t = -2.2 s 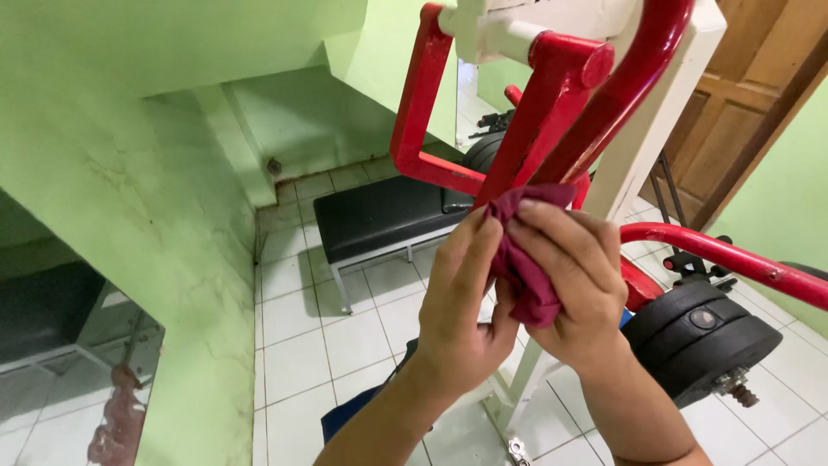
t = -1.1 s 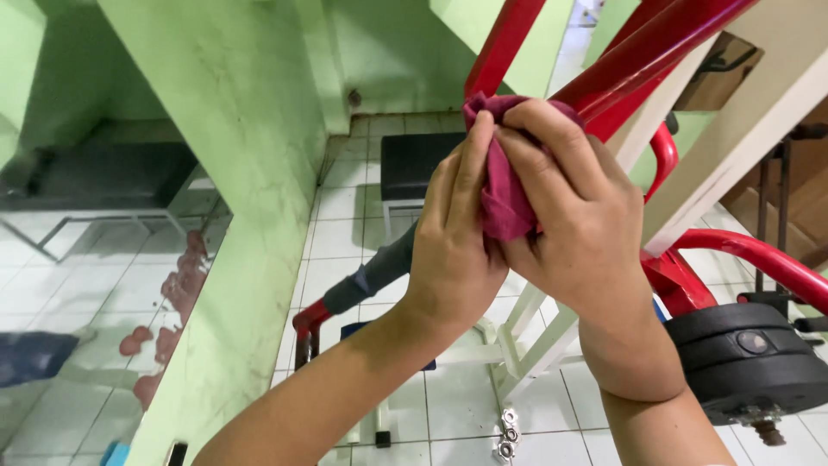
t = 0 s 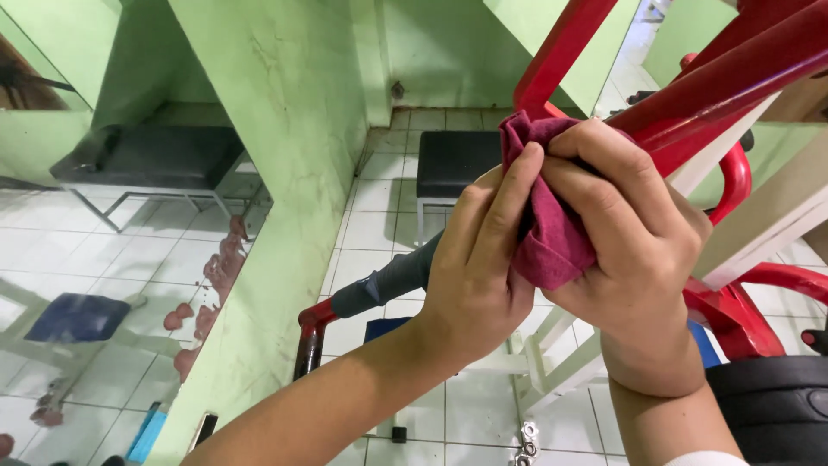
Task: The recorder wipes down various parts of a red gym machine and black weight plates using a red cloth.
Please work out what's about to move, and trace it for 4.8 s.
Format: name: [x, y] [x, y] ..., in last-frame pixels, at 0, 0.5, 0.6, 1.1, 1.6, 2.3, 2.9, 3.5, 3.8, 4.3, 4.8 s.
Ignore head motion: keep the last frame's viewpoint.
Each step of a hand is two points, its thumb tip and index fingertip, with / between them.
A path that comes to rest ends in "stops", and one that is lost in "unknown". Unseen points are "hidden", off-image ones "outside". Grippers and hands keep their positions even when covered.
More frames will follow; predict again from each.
dark red cloth: [550, 207] [547, 205] [545, 204] [532, 190] [485, 139] [435, 35] outside outside outside outside outside
red machine handlebar with gray grip: [569, 168] [570, 175] [565, 167] [549, 152] [505, 93] outside outside outside outside hidden outside
left hand: [542, 226]/[535, 153] [549, 212]/[534, 154] [552, 215]/[532, 155] [541, 190]/[523, 146] [502, 144]/[473, 80] [465, 43]/outside outside unknown
right hand: [525, 187]/[536, 170] [532, 173]/[540, 160] [531, 184]/[541, 162] [519, 173]/[532, 150] [463, 141]/[490, 90] [407, 39]/outside outside outside unknown

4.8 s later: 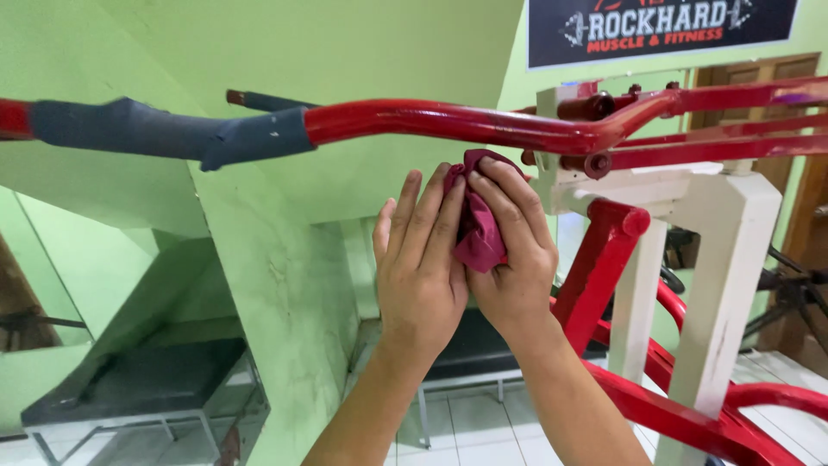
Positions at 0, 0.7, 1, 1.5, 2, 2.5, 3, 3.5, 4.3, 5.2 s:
dark red cloth: [479, 217] [556, 300] [583, 346] [568, 401] [552, 384] [536, 369] [564, 348] [560, 353] [603, 278] [602, 270]
left hand: [459, 226]/[466, 177] [530, 305]/[546, 261] [581, 357]/[566, 314] [571, 415]/[557, 371] [541, 398]/[511, 364] [519, 396]/[506, 363] [580, 385]/[551, 346] [585, 384]/[561, 345] [630, 310]/[602, 266] [633, 302]/[606, 257]
right hand: [475, 207]/[469, 173] [548, 284]/[547, 258] [557, 342]/[577, 311] [553, 395]/[560, 373] unknown

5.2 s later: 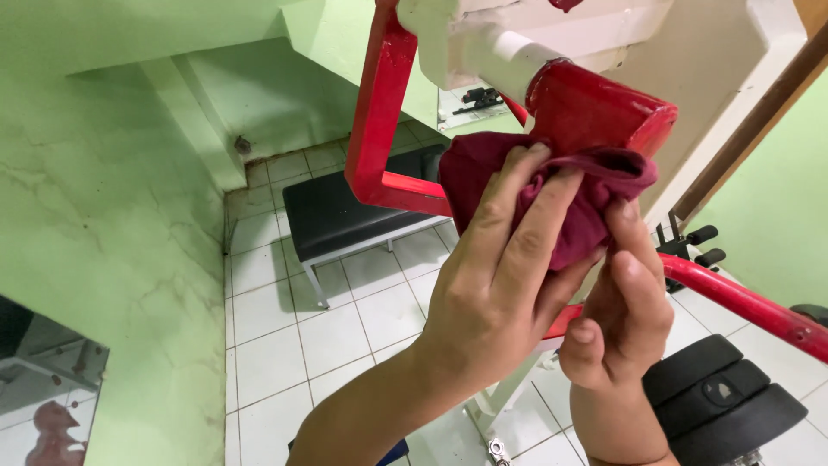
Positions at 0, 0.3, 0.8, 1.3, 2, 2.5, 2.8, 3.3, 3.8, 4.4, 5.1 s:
dark red cloth: [550, 194] [544, 199] [566, 162] [575, 160] [555, 178] [570, 182] [576, 151] [508, 191] [475, 275] [454, 305] [468, 351]
left hand: [593, 247]/[567, 177] [588, 258]/[563, 188] [598, 230]/[591, 152] [611, 220]/[602, 135] [593, 238]/[584, 149] [609, 232]/[593, 133] [627, 215]/[628, 103] [592, 262]/[597, 175] [534, 317]/[522, 268] [518, 347]/[498, 294] [495, 368]/[441, 321]
right hand: [580, 323]/[615, 262] [569, 318]/[588, 259] [569, 308]/[595, 233] [597, 311]/[627, 222] [565, 295]/[584, 206] [615, 311]/[648, 213] [604, 295]/[635, 200] [565, 298]/[583, 218] [511, 345]/[522, 284] [511, 368]/[502, 322] [493, 385]/[492, 338]

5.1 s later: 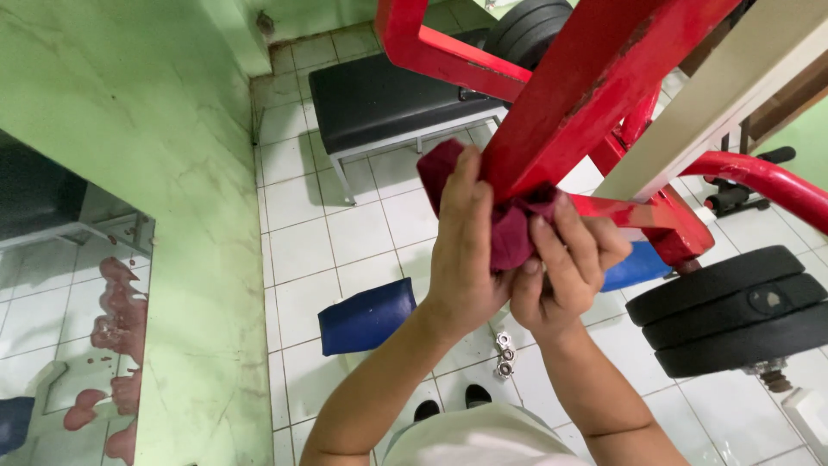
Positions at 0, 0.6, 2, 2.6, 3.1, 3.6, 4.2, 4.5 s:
dark red cloth: [505, 220] [503, 248] [560, 228] [602, 228] [623, 234] [633, 235] [641, 230] [625, 232]
left hand: [534, 237]/[483, 175] [496, 252]/[458, 186] [541, 267]/[534, 239] [602, 285]/[609, 258] [592, 289]/[604, 262] [603, 290]/[614, 264] [617, 290]/[630, 266] [632, 293]/[642, 266]
right hand: [526, 261]/[532, 214] [463, 276]/[534, 215] [547, 247]/[560, 201] [581, 238]/[599, 208] [599, 246]/[627, 212] [616, 252]/[640, 213] [623, 254]/[636, 209] [610, 257]/[622, 212]

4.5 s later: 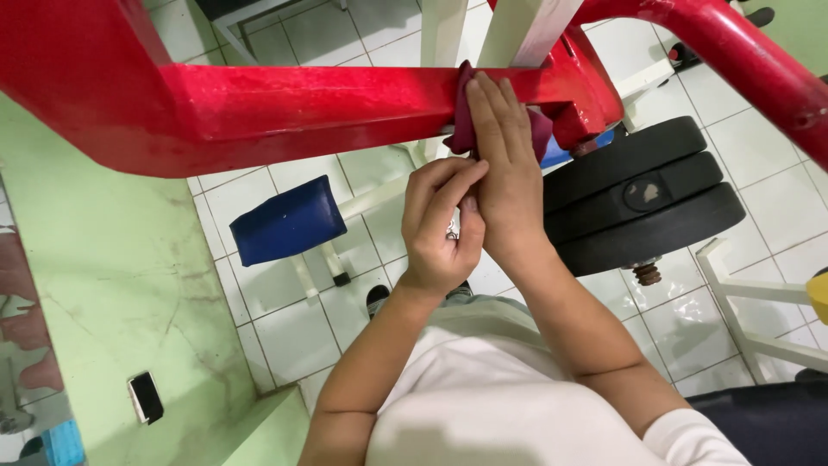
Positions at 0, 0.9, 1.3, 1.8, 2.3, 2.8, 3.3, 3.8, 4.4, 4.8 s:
dark red cloth: [479, 116] [485, 172] [624, 39] outside outside outside outside hidden hidden hidden
left hand: [478, 202]/[484, 168] [488, 180]/[501, 147] [528, 141]/[543, 96] [595, 33]/outside [603, 13]/outside outside outside unknown
right hand: [462, 152]/[472, 88] [512, 165]/[470, 97] [568, 99]/outside outside outside outside unknown

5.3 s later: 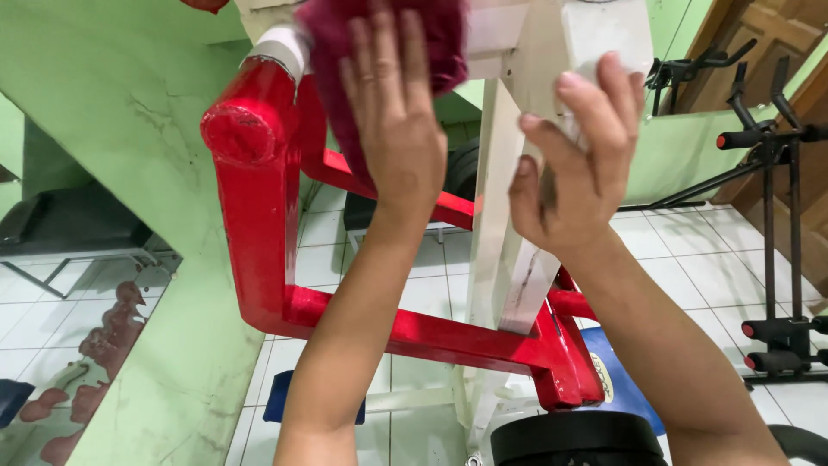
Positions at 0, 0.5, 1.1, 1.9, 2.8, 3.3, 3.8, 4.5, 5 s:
dark red cloth: [382, 58] [521, 134] [554, 120] [567, 86] [528, 168] [526, 157] [535, 155] [559, 151] [571, 107]
left hand: [414, 99]/[419, 21] [515, 183]/[537, 103] [563, 175]/[583, 126] [595, 142]/[621, 101] [576, 214]/[592, 193] [563, 159]/[584, 110] [547, 157]/[580, 105] [583, 165]/[595, 111] [485, 219]/[496, 165]
right hand: [523, 147]/[518, 121] [596, 162]/[621, 145] [626, 199]/[621, 155] [768, 118]/[680, 95] [584, 124]/[601, 120] [620, 109]/[637, 96] [622, 131]/[619, 121] [631, 205]/[603, 147] [470, 163]/[495, 101]

